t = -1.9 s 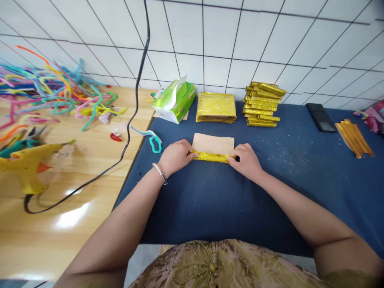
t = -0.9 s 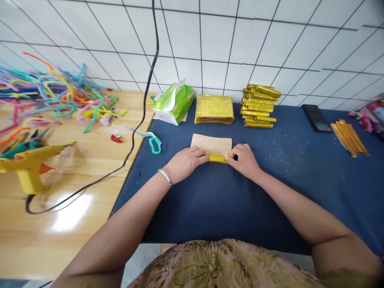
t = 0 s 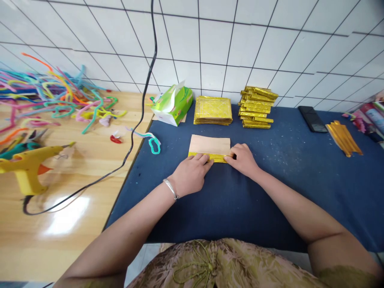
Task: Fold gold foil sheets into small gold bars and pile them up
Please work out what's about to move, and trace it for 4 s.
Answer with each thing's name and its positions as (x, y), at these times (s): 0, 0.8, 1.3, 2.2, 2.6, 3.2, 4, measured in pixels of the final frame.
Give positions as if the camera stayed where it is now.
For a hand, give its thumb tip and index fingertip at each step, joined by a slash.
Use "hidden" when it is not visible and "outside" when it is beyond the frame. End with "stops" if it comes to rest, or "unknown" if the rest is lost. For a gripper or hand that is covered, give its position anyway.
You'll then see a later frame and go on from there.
gold foil sheet with tan backing: (210, 149) (209, 150) (210, 150) (209, 154) (212, 162) (209, 158) (212, 152)
left hand: (204, 174)/(215, 163) (203, 177)/(214, 166) (204, 179)/(215, 164) (201, 179)/(199, 167) (202, 173)/(197, 164) (205, 150)/(216, 142) (188, 153)/(201, 148)
right hand: (226, 157)/(232, 159) (221, 173)/(213, 161) (211, 180)/(212, 163) (229, 182)/(225, 169) (221, 202)/(215, 191) (234, 158)/(225, 149) (227, 146)/(219, 137)

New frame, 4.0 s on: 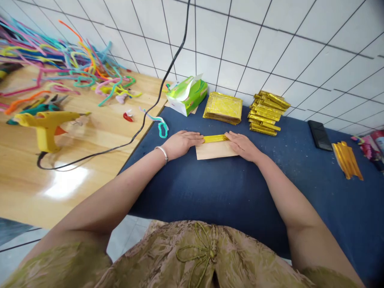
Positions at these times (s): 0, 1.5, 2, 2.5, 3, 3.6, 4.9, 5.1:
left hand: (193, 144)/(206, 141) (202, 156)/(204, 143) (201, 148)/(203, 147) (201, 146)/(199, 148) (201, 146)/(206, 141) (206, 158)/(207, 153) (213, 160)/(218, 142) (213, 160)/(219, 142)
right hand: (231, 145)/(225, 134) (229, 151)/(224, 140) (231, 146)/(228, 146) (228, 144)/(229, 145) (229, 144)/(231, 144) (226, 139)/(225, 139) (216, 158)/(219, 142) (216, 158)/(219, 142)

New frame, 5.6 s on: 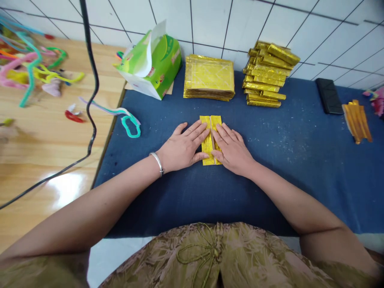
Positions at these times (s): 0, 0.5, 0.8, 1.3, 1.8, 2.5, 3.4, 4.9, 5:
left hand: (209, 155)/(212, 130) (209, 155)/(212, 130) (209, 154)/(213, 131) (209, 160)/(212, 131) (206, 159)/(210, 124) (219, 161)/(221, 128) (217, 150)/(221, 130) (219, 154)/(220, 131) (219, 154)/(220, 131)
right hand: (211, 152)/(211, 130) (212, 151)/(212, 131) (213, 150)/(211, 131) (211, 154)/(212, 132) (210, 156)/(211, 132) (212, 156)/(212, 134) (221, 151)/(219, 134) (220, 134)/(219, 119) (219, 140)/(220, 122)

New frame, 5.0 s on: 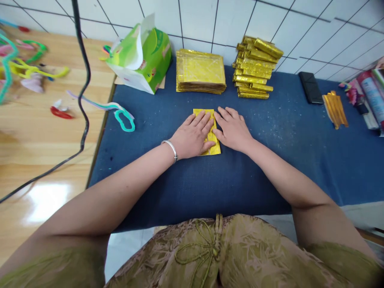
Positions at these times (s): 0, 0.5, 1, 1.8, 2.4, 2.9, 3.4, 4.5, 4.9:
left hand: (215, 143)/(215, 121) (215, 147)/(216, 122) (215, 146)/(214, 122) (217, 148)/(213, 120) (218, 148)/(216, 126) (216, 147)/(214, 126) (217, 149)/(212, 128) (212, 183)/(210, 158) (210, 180)/(211, 155)
right hand: (214, 130)/(214, 113) (221, 159)/(219, 138) (214, 128)/(205, 116) (216, 118)/(206, 102) (213, 124)/(197, 113) (205, 123)/(194, 117) (202, 119)/(194, 113) stops

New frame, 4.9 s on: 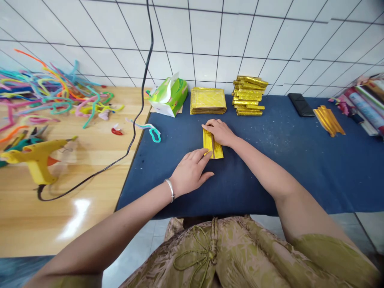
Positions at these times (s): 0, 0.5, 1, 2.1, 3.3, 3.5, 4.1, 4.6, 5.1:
gold foil sheet with tan backing: (213, 143) (213, 141) (213, 140) (215, 139) (214, 139) (213, 139) (213, 137) stops
left hand: (213, 173)/(214, 155) (221, 173)/(222, 157) (221, 173)/(222, 157) (216, 166)/(220, 157) (202, 153)/(211, 152) (203, 153)/(211, 152) (206, 157)/(212, 151) (207, 151)/(211, 150) (208, 147)/(209, 149)
right hand: (209, 130)/(203, 127) (211, 128)/(203, 124) (226, 127)/(218, 124) (226, 155)/(220, 153) (228, 156)/(221, 154) (226, 156)/(221, 154) (226, 150)/(220, 149) (223, 154)/(218, 150) (221, 146)/(221, 149)

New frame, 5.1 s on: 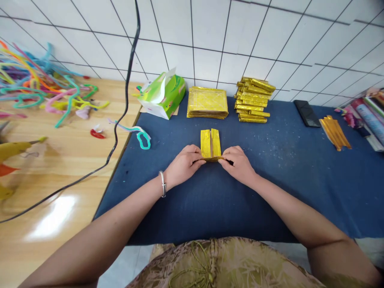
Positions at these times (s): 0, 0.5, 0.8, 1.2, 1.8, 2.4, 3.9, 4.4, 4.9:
left hand: (205, 161)/(206, 163) (204, 160)/(202, 161) (205, 162)/(203, 162) (203, 166)/(203, 166) (204, 161)/(202, 163) (204, 162)/(201, 163) (209, 169)/(215, 166) (208, 175)/(216, 167) (206, 183)/(216, 170)
right hand: (221, 160)/(220, 163) (221, 159)/(221, 162) (221, 162)/(220, 161) (221, 166)/(219, 164) (220, 162)/(221, 163) (220, 160)/(222, 162) (220, 161)/(225, 160) (222, 171)/(214, 167) (220, 177)/(214, 165)

